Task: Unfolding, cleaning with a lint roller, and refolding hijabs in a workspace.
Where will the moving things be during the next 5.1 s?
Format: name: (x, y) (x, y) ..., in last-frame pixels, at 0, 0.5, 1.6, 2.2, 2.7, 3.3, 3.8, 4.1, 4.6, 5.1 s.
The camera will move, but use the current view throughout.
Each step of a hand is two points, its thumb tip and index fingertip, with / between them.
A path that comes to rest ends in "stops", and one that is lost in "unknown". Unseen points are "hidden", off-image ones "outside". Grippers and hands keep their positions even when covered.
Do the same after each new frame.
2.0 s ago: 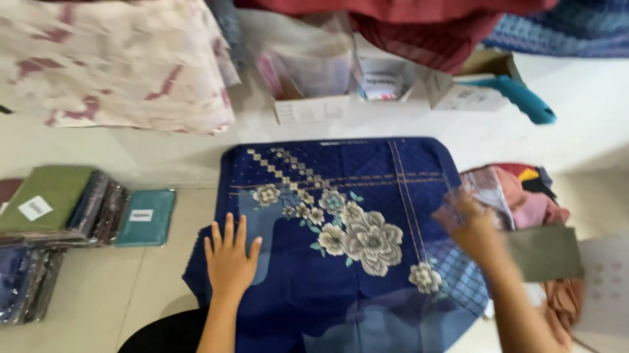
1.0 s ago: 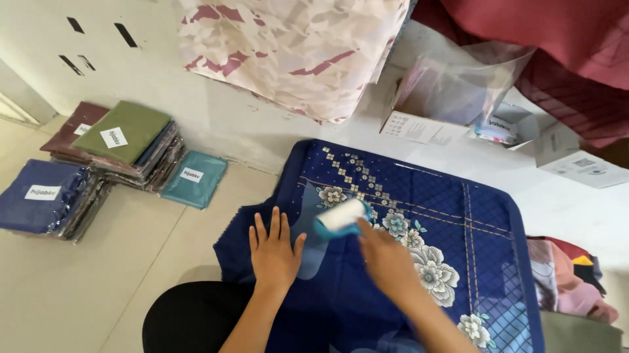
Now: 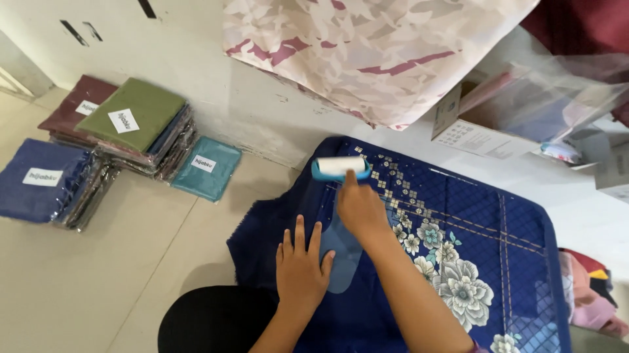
teal lint roller: (344, 174) (347, 192) (351, 161) (399, 260) (392, 224) (510, 289) (429, 229) (408, 202) (543, 268) (370, 265)
left hand: (333, 252)/(316, 224) (332, 250)/(315, 222) (329, 252)/(313, 224) (324, 250)/(310, 221) (346, 206)/(344, 183) (344, 206)/(342, 183) (342, 209)/(337, 185) stops
right hand: (346, 194)/(354, 175) (350, 213)/(358, 190) (356, 180)/(362, 165) (416, 288)/(417, 265) (412, 244)/(414, 229) (537, 314)/(534, 297) (458, 226)/(464, 244) (439, 193)/(449, 219) (580, 266)/(579, 287) (406, 261)/(415, 275)

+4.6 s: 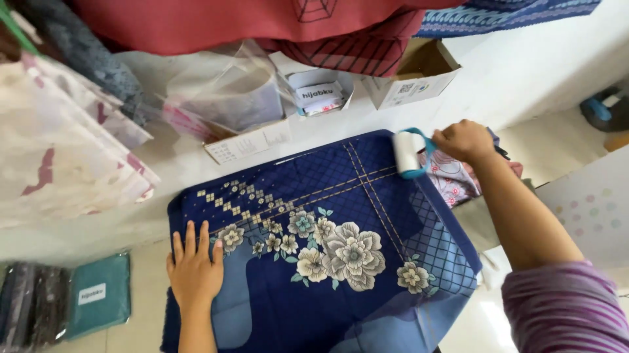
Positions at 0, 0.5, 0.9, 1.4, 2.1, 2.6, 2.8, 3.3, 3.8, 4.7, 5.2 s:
teal lint roller: (418, 151) (284, 265) (438, 206) (262, 293) (460, 218) (438, 64) (431, 62) (440, 65) stops
navy floral patterned hijab: (319, 255) (319, 255) (319, 255) (319, 255) (319, 255) (319, 255) (319, 255) (319, 255) (321, 240) (315, 227) (314, 235)
left hand: (219, 243)/(202, 224) (216, 241)/(202, 223) (212, 242)/(191, 222) (225, 286)/(210, 262) (228, 293)/(209, 268) (225, 295)/(206, 271) (225, 295)/(206, 271) (221, 294)/(203, 269) (198, 219)/(183, 212) (182, 195)/(169, 192) (179, 190)/(169, 188)
right hand: (432, 134)/(445, 148) (298, 243)/(319, 244) (458, 198)/(472, 204) (277, 266)/(300, 268) (481, 202)/(502, 216) (465, 71)/(452, 92) (439, 56)/(436, 77) (484, 83)/(453, 99) (373, 136)/(379, 123) (385, 133)/(388, 125) (385, 136)/(385, 128)

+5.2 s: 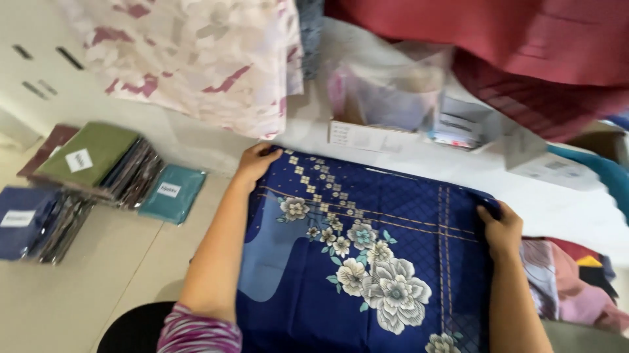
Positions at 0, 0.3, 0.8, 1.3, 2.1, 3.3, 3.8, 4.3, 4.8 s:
navy floral patterned hijab: (364, 257) (372, 266) (355, 320) (345, 333) (354, 328) (377, 264) (367, 255) (372, 257) (372, 257)
left hand: (280, 153)/(273, 147) (263, 165)/(265, 156) (214, 292)/(221, 287) (211, 320)/(217, 314) (261, 235)/(259, 230) (264, 143)/(258, 143) (280, 158)/(272, 158) (353, 199)/(352, 177) (300, 203)/(301, 184)
right hand: (483, 210)/(487, 203) (519, 227)/(522, 219) outside outside (494, 300)/(498, 289) (554, 210)/(557, 214) (486, 203)/(495, 210) (379, 206)/(386, 184) (475, 238)/(493, 220)

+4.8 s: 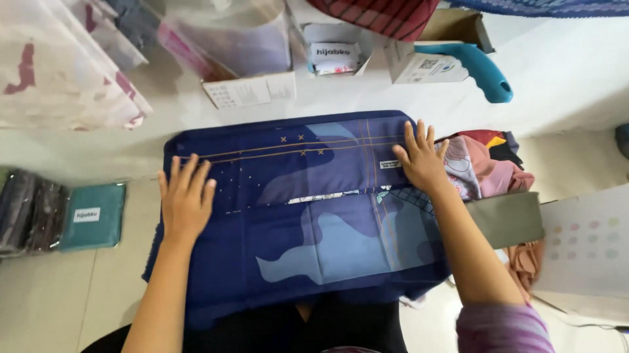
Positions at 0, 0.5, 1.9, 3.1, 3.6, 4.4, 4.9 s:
teal lint roller: (468, 61) (468, 61) (229, 168) (266, 154) (351, 140) (255, 175) (393, 167)
left hand: (215, 181)/(208, 161) (214, 275)/(205, 244) (174, 157)/(172, 142) (206, 162)/(195, 142) (214, 163)/(205, 143) stops
right hand: (393, 151)/(403, 128) (421, 224)/(429, 196) (235, 157)/(263, 160) (274, 137)/(297, 142) (369, 128)/(382, 138) (272, 156)/(292, 165) (412, 160)/(425, 167)

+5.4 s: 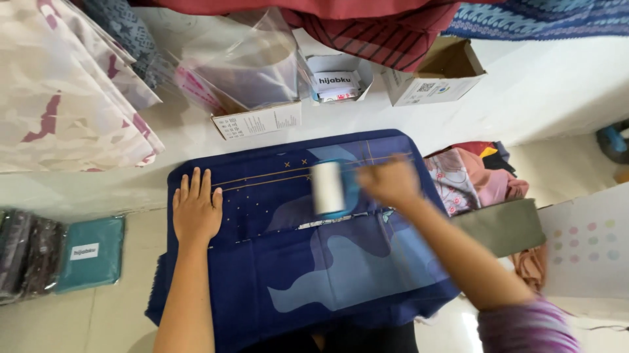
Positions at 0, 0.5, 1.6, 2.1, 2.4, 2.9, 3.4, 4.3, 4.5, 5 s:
teal lint roller: (339, 187) (367, 186) (346, 154) (368, 163) (266, 211) (415, 181) (495, 85) (461, 81) stops
left hand: (218, 190)/(206, 173) (218, 189)/(205, 172) (217, 191)/(205, 173) (217, 191)/(204, 175) (216, 189)/(204, 173) (220, 189)/(206, 172) (218, 186)/(206, 170) (213, 186)/(205, 177) (198, 176)/(194, 170) (183, 170)/(181, 169)
right hand: (361, 177)/(376, 180) (386, 176)/(397, 183) (364, 144)/(378, 149) (393, 158)/(401, 153) (283, 190)/(296, 196) (443, 174)/(445, 176) (526, 84)/(497, 124) (408, 146)/(408, 135) (398, 143)/(397, 132) (395, 139)/(399, 134)

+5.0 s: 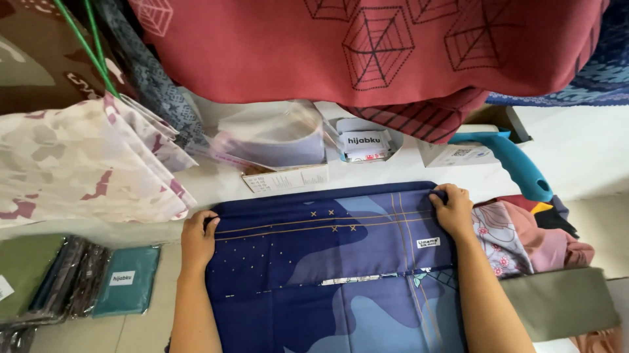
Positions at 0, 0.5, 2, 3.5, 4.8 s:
teal lint roller: (501, 151) (501, 151) (501, 151) (501, 151) (465, 185)
navy floral patterned hijab: (334, 277) (337, 278) (341, 302) stops
left hand: (218, 217)/(216, 216) (209, 211)/(199, 212) outside (296, 307)/(288, 278) (240, 302)/(229, 281)
right hand: (430, 196)/(434, 191) (444, 186)/(449, 180) (502, 330)/(487, 325) (357, 295)/(356, 263) (479, 234)/(483, 211)

